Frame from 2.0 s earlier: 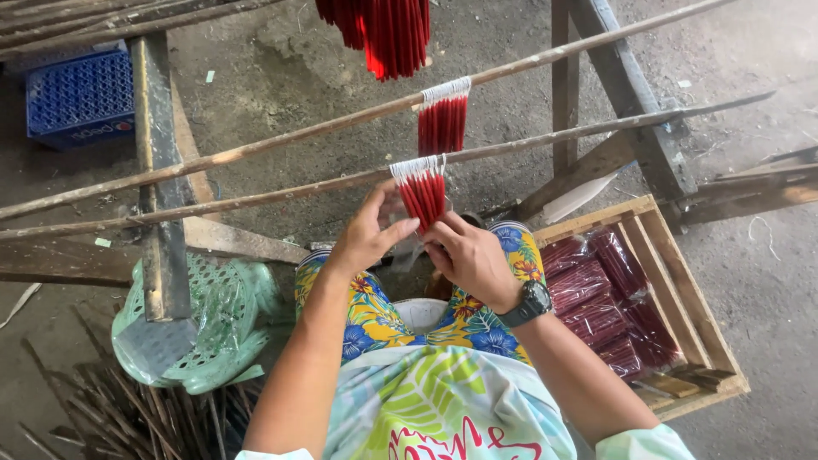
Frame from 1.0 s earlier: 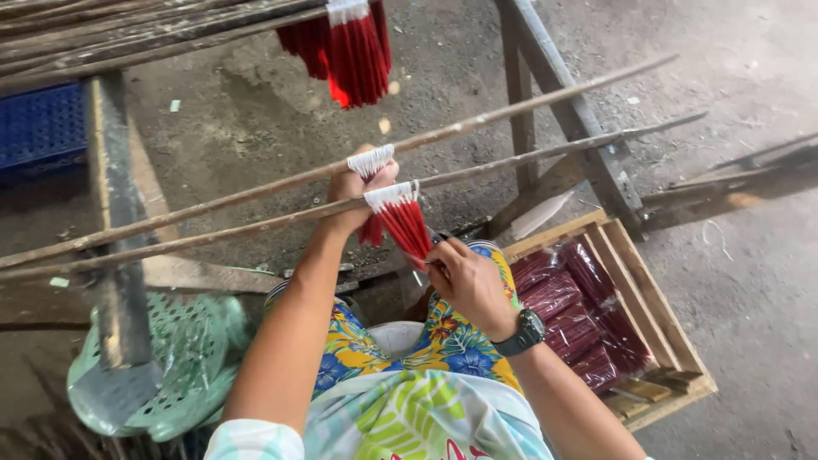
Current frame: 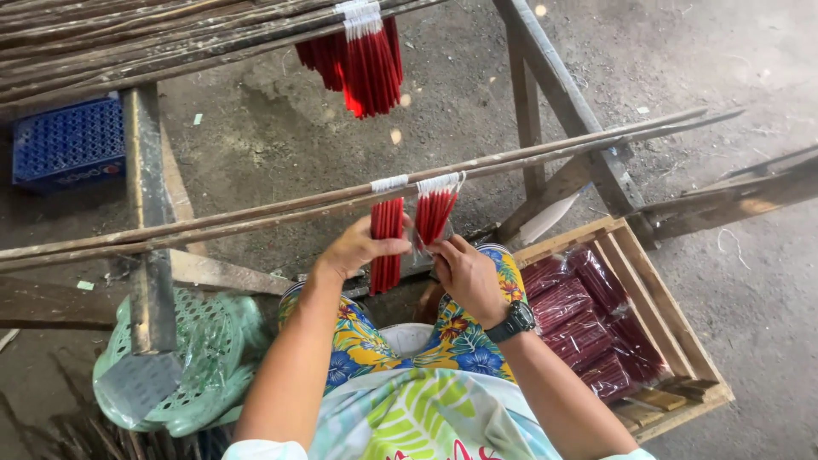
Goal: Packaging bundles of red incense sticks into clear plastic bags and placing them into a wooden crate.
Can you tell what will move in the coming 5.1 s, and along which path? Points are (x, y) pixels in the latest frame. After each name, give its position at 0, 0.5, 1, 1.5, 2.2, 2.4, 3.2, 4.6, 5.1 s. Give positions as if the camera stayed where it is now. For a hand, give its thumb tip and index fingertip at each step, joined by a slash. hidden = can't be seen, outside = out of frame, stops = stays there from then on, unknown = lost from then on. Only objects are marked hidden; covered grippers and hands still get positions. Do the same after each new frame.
red stick bundle with white loops: (435, 211) (437, 212) (440, 209) (441, 200) (440, 201) (441, 201) (444, 203) (449, 209) (451, 206)
red stick bundle with white loops: (386, 239) (397, 244) (385, 213) (395, 208) (400, 214) (398, 214) (389, 211) (415, 214) (419, 212)
long wooden rod: (345, 194) (341, 195) (311, 166) (310, 178) (319, 186) (318, 188) (305, 184) (328, 200) (337, 190)
left hand: (410, 249)/(407, 225) (420, 247)/(420, 234) (403, 198)/(392, 190) (401, 186)/(385, 184) (411, 197)/(388, 191) (405, 196)/(384, 191) (393, 192)/(366, 186) (424, 225)/(421, 215) (343, 211)/(331, 186)
right hand: (435, 259)/(430, 253) (437, 264)/(434, 257) (439, 268)/(438, 262) (430, 280)/(429, 253) (436, 280)/(432, 260) (440, 282)/(434, 262) (436, 277)/(426, 271) (439, 249)/(434, 246) (444, 248)/(441, 242)

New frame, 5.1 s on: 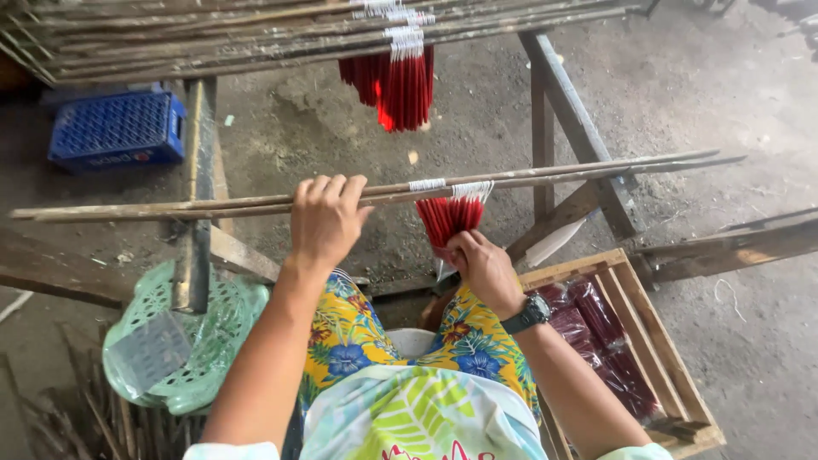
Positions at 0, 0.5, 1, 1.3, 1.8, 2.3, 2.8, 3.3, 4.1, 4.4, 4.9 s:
red stick bundle with white loops: (465, 217) (469, 216) (450, 385) outside outside outside (433, 406) (450, 433) hidden hidden hidden
red stick bundle with white loops: (436, 218) (434, 235) (422, 404) (433, 457) outside (438, 457) (385, 409) (396, 422) (388, 433) (384, 446) outside
clear plastic bag: (444, 263) (451, 271) (440, 348) (433, 395) (433, 395) (424, 413) (398, 394) hidden hidden hidden hidden
long wooden rod: (377, 199) (370, 221) (403, 336) outside outside outside (371, 404) (375, 415) (366, 427) (369, 440) outside
long wooden rod: (364, 192) (365, 237) (393, 360) outside outside outside (356, 443) (354, 441) (346, 440) (345, 456) outside
left hand: (368, 210)/(362, 185) (356, 268)/(340, 262) (333, 427)/(319, 415) outside outside outside outside outside outside/(311, 454) outside outside
right hand: (455, 255)/(453, 249) (467, 251)/(461, 249) (470, 435)/(458, 435) (518, 418)/(499, 406) (445, 448)/(442, 439) (438, 419)/(445, 420) (419, 369)/(430, 381) (482, 430)/(460, 415) (403, 456)/(395, 437) outside/(406, 454) outside

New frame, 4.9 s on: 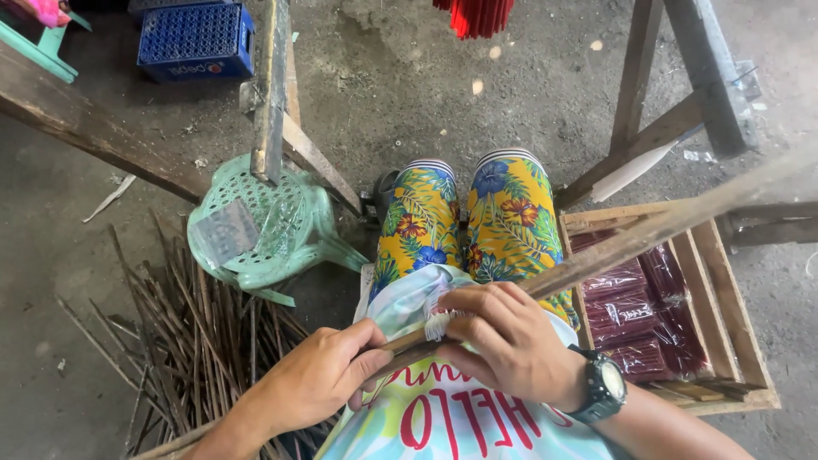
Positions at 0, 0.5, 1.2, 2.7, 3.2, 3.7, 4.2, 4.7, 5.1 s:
red stick bundle with white loops: hidden hidden hidden (484, 306) (476, 295) (488, 292) (500, 289) (511, 287) (497, 288)
red stick bundle with white loops: (437, 319) (438, 290) (440, 286) (447, 282) (448, 276) (471, 279) (474, 270) (487, 269) (479, 265)
clear plastic bag: hidden (437, 285) (436, 284) (441, 284) (442, 284) (460, 282) (457, 278) (465, 277) (466, 276)
long wooden rod: (415, 351) (499, 353) (530, 339) (577, 284) (374, 323) (281, 305) (136, 309) (57, 340) (36, 358)
long wooden rod: (404, 341) (354, 335) (325, 325) hidden hidden hidden hidden hidden hidden
left hand: (390, 355)/(378, 363) (329, 352)/(326, 346) (303, 339)/(292, 333) (425, 342)/(423, 325) (378, 341)/(364, 322) (258, 326)/(252, 304) (228, 331)/(224, 298) (58, 353)/(69, 328) (51, 387)/(30, 383)
right hand: (439, 354)/(447, 327) (440, 325)/(450, 303) (432, 322)/(439, 307) (452, 265)/(472, 263) (485, 268)/(492, 250) (478, 319)/(485, 299) (489, 306)/(494, 290) (515, 295)/(518, 280) (528, 266)/(511, 267)

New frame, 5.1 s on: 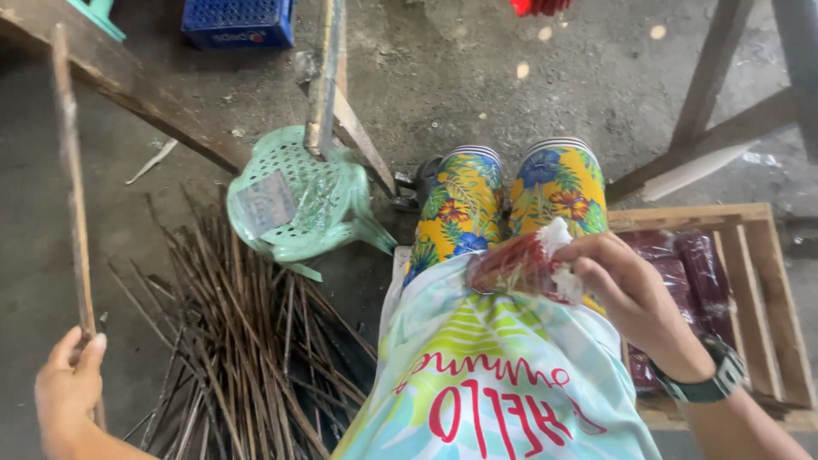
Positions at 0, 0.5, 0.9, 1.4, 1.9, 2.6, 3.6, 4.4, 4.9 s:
red stick bundle with white loops: (543, 281) (537, 298) (555, 297) (530, 272) (496, 227) outside (798, 286) (723, 256) (723, 256)
red stick bundle with white loops: (527, 256) (523, 265) (537, 263) (518, 256) (489, 215) outside (797, 281) (719, 255) (719, 255)
clear plastic bag: (511, 266) (512, 269) (535, 265) (521, 265) (491, 220) outside (795, 283) (722, 256) (722, 256)
left hand: (100, 341)/(81, 335) (501, 299)/(530, 285) (524, 297)/(548, 290) (493, 247)/(498, 249) (507, 222)/(491, 171) (455, 164)/(432, 152) (432, 182)/(416, 172) (522, 26)/(520, 9) outside
right hand: (581, 261)/(560, 260) (539, 263)/(541, 230) (548, 245)/(548, 215) (566, 224)/(552, 202) (480, 261)/(486, 237) outside (816, 282)/outside (654, 234)/(652, 228) (585, 199)/(579, 193)

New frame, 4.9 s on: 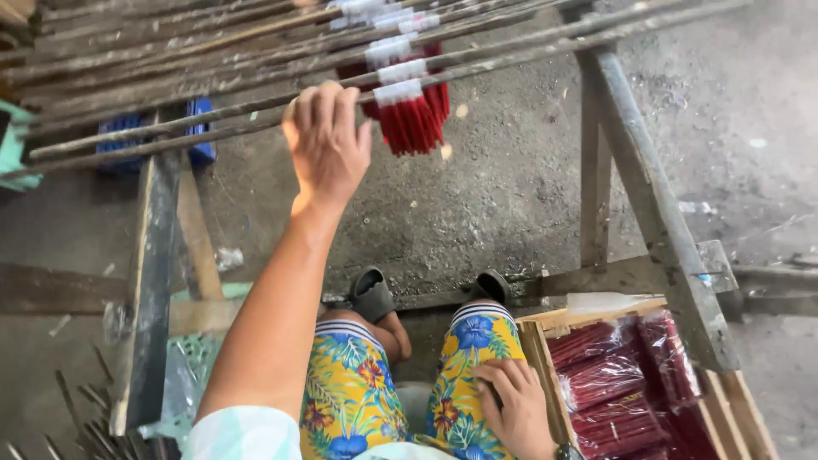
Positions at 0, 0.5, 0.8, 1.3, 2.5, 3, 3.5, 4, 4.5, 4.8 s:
long dark wooden rod: (371, 96) (353, 129) (355, 202) (364, 268) (367, 266) (369, 273) (357, 271) stops
long dark wooden rod: (377, 77) (375, 107) (380, 173) (386, 234) (392, 233) (392, 242) (385, 231) stops
red stick bundle with white loops: (409, 119) (403, 152) (398, 230) (414, 328) (402, 308) (405, 298) (410, 309) stops
red stick bundle with white loops: (422, 98) (414, 137) (396, 221) (420, 322) (418, 296) (422, 284) (436, 280) stops
clear plastic bag: hidden hidden hidden hidden (150, 386) (103, 399) (173, 453) (301, 451) (326, 453) (335, 452)
left hand: (367, 123)/(352, 95) (358, 146)/(345, 120) (353, 228)/(330, 204) (299, 408)/(301, 403) (110, 385)/(114, 383) (34, 398)/(54, 409) (132, 419)/(142, 459) (255, 428)/(259, 445) outside/(314, 422) (283, 418)/(295, 424)
right hand: (480, 381)/(474, 372) (456, 373)/(452, 363) (460, 335)/(440, 321) (424, 300)/(453, 255) (430, 280)/(458, 252) (430, 287)/(453, 258) (417, 371)/(440, 302) (338, 446)/(338, 447) outside/(362, 456) (402, 443)/(402, 434)

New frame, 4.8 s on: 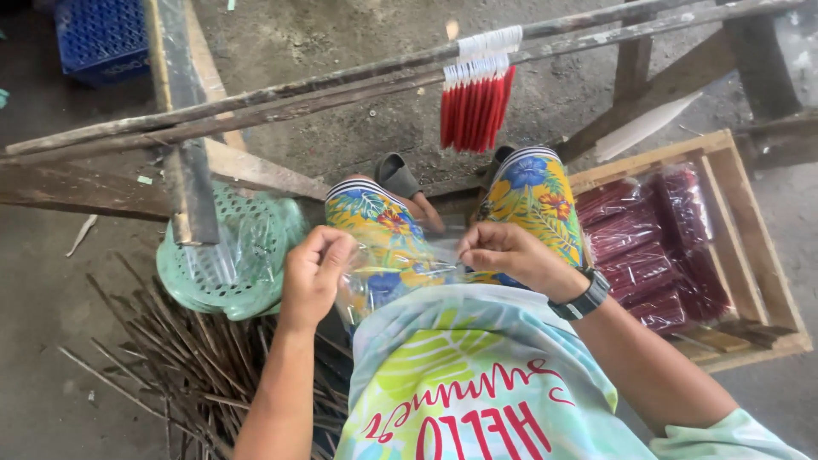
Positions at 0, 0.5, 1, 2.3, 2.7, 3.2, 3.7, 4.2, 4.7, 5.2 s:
long dark wooden rod: (403, 83) (403, 83) (403, 83) (403, 83) (403, 83) (398, 89) (375, 98) (361, 100) (374, 86) (392, 63)
red stick bundle with white loops: (470, 109) (470, 109) (470, 109) (470, 109) (486, 92) (498, 123) (443, 165) (452, 164) (449, 136) (448, 131)
clear plastic bag: (396, 268) (405, 255) (454, 231) (514, 204) (516, 217) (512, 229) (530, 165) (485, 165) (476, 191) (470, 211)
left hand: (344, 238)/(354, 246) (357, 229)/(348, 216) (441, 280)/(415, 269) (448, 103)/(432, 89) (505, 92)/(491, 92) (534, 111)/(550, 96) (454, 196)/(474, 169) (490, 174)/(485, 146) (476, 135)/(463, 116) (479, 121)/(463, 102)
right hand: (458, 258)/(457, 252) (462, 245)/(464, 249) (457, 264)/(446, 260) (538, 194)/(534, 183) (543, 209)/(534, 200) (548, 230)/(535, 214) (564, 161)/(557, 151) (488, 161)/(488, 149) (477, 209)/(481, 185) (475, 189)/(470, 184)

